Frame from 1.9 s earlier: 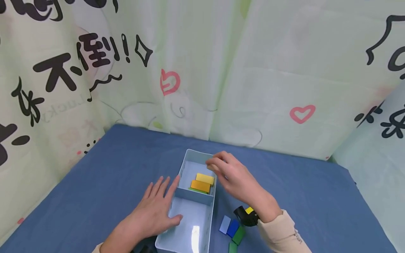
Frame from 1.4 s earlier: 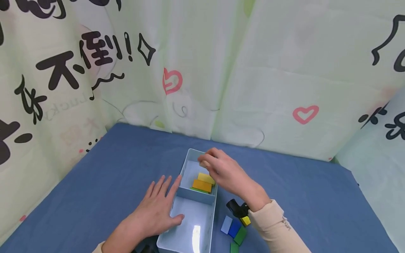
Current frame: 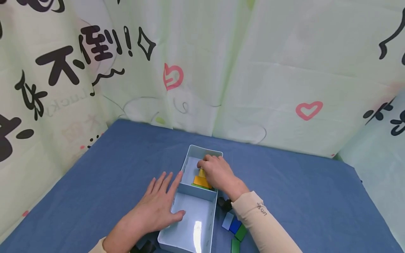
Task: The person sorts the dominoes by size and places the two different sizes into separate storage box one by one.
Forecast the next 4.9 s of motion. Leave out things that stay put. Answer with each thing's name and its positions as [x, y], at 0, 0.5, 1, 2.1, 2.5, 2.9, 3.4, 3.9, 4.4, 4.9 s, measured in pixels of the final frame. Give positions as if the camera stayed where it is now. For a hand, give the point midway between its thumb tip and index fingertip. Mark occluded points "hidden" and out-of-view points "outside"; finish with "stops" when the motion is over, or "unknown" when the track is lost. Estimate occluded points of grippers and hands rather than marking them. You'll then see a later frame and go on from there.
right hand: [207, 167] [206, 168] [207, 166] [238, 178] [245, 185] [251, 194] [251, 201] [248, 210] [249, 209] [250, 207]

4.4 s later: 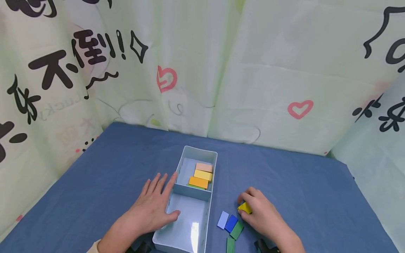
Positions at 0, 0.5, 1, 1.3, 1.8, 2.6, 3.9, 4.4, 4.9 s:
bright yellow dominoes: [245, 208] [246, 206] [245, 204] [242, 201] [234, 191] [223, 179] [193, 173] [191, 176] [185, 175]
right hand: [243, 207] [245, 205] [245, 205] [242, 202] [235, 192] [225, 180] [195, 176] [193, 178] [187, 177]

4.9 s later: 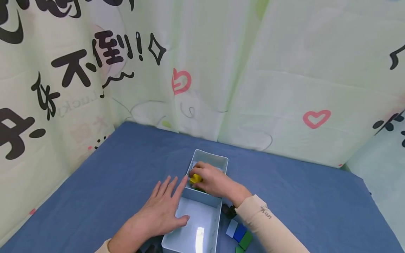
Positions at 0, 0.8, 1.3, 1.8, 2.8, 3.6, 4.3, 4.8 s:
right hand: [197, 181] [198, 185] [198, 187] [198, 181] [230, 192] [236, 212] [234, 226] [232, 227]

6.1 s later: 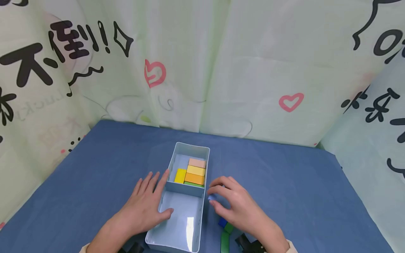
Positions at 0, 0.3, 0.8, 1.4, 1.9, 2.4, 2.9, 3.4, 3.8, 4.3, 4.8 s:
light blue domino: [211, 199] [208, 200] [194, 207] [179, 211] hidden hidden hidden [178, 231] stops
right hand: [214, 198] [210, 199] [196, 207] [182, 211] [179, 215] [180, 216] [180, 222] [182, 225] [189, 214] [206, 207] [216, 220]

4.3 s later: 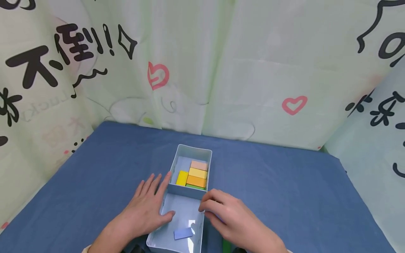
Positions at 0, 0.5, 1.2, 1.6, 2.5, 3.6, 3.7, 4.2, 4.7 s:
dark blue domino: [228, 219] [228, 219] [225, 223] [224, 222] [222, 219] [205, 198] [202, 196] [189, 199] [180, 213]
right hand: [209, 210] [218, 223] [225, 222] [224, 222] [223, 220] [208, 198] [205, 197] [190, 199] [181, 214]

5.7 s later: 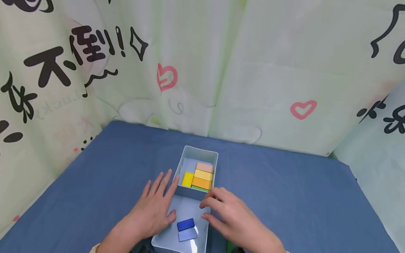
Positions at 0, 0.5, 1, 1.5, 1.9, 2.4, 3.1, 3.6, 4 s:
dark green domino: [239, 231] [239, 231] [239, 231] [239, 231] [240, 235] [235, 243] [232, 245] [232, 240] [235, 232]
right hand: [206, 211] [226, 218] [230, 226] [229, 237] [234, 237] [227, 243] [224, 245] [223, 249] [223, 252]

